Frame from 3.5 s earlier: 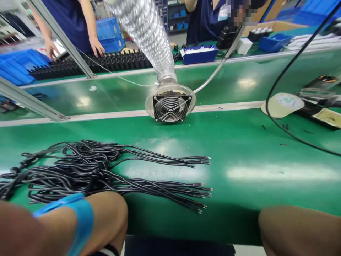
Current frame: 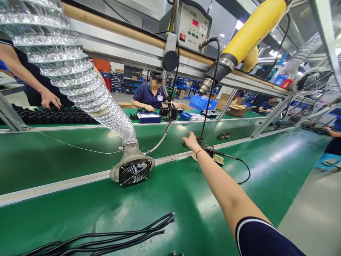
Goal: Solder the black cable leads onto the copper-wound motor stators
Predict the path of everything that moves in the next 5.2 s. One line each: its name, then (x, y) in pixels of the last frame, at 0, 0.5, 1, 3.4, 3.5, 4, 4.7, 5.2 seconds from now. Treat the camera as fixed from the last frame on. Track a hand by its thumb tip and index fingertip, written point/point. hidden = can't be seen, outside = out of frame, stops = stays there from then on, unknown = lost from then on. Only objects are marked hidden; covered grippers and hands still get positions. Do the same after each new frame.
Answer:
copper-wound motor stator: (201, 141) (197, 141) (194, 143) (186, 181) (186, 181) (169, 200) (155, 225) (156, 222)
soldering iron: (218, 153) (218, 153) (218, 153) (224, 185) (211, 193) (182, 211) (164, 221) (165, 220)
thin solder wire: (80, 148) (80, 148) (80, 148) (80, 183) (81, 178) (60, 185) (22, 171) (22, 171)
right hand: (185, 134)/(188, 133) (194, 135)/(197, 134) (190, 142)/(192, 141) (211, 187)/(205, 175) (202, 188)/(196, 179) (175, 205)/(170, 201) (155, 229)/(149, 214) (155, 229)/(150, 214)

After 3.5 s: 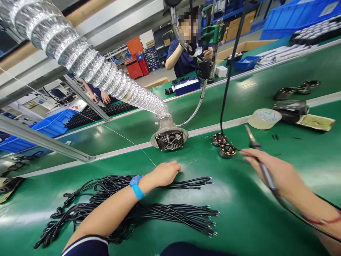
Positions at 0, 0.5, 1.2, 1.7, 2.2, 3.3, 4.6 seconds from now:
single coiled black cable: hidden hidden hidden hidden hidden (117, 176) (129, 161)
copper-wound motor stator: (227, 151) (203, 166) (188, 181) (190, 180) (193, 173) (191, 171) (191, 171)
soldering iron: (262, 165) (217, 176) (196, 180) (198, 180) (204, 174) (218, 165) (207, 175)
thin solder wire: (136, 146) (125, 149) (111, 142) stops
left hand: (177, 175)/(179, 177) (175, 179)/(181, 180) (186, 168)/(183, 175) (184, 175)/(181, 181) (184, 182)/(186, 188) (107, 179)/(111, 176) (187, 178)/(182, 182)
right hand: (250, 159)/(243, 150) (210, 171)/(205, 167) (190, 184)/(183, 173) (189, 184)/(185, 173) (191, 178)/(191, 167) (204, 168)/(206, 160) (190, 172)/(193, 162)

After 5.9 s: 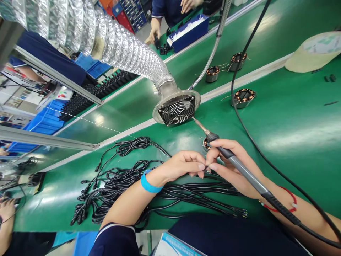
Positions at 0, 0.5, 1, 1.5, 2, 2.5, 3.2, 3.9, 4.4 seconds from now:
soldering iron: (234, 161) (251, 149) (243, 162) (240, 163) (242, 162) (238, 159) (243, 166) (242, 168) (239, 169)
thin solder wire: (107, 128) (114, 133) (118, 137) (120, 138) (121, 139) (119, 138) stops
left hand: (213, 167)/(203, 169) (195, 144)/(192, 146) (196, 143)/(195, 145) stops
right hand: (211, 163)/(211, 146) (232, 147)/(228, 133) (225, 156)/(225, 152) (223, 157)/(222, 153) (223, 157)/(221, 152) (221, 154)/(216, 142) (224, 157)/(218, 148) (224, 160)/(218, 153) (221, 161)/(217, 157)

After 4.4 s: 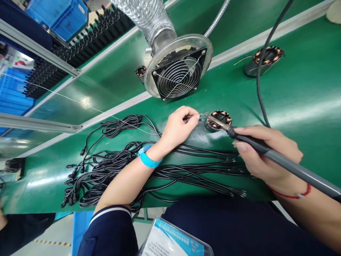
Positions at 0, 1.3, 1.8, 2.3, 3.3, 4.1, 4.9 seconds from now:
soldering iron: (261, 147) (258, 127) (233, 122) (233, 121) (279, 153) (270, 156) (265, 136)
thin solder wire: (104, 112) (106, 112) (105, 112) (103, 110) (104, 115) (114, 118) (113, 116)
left hand: (197, 117)/(198, 120) (197, 116)/(198, 120) (197, 116)/(198, 120) (199, 117)/(197, 121) (200, 126)/(199, 130) stops
right hand: (233, 139)/(230, 134) (224, 121)/(222, 100) (210, 127)/(216, 101) (210, 123)/(217, 101) (245, 145)/(254, 131) (241, 147)/(241, 140) (232, 126)/(227, 104)

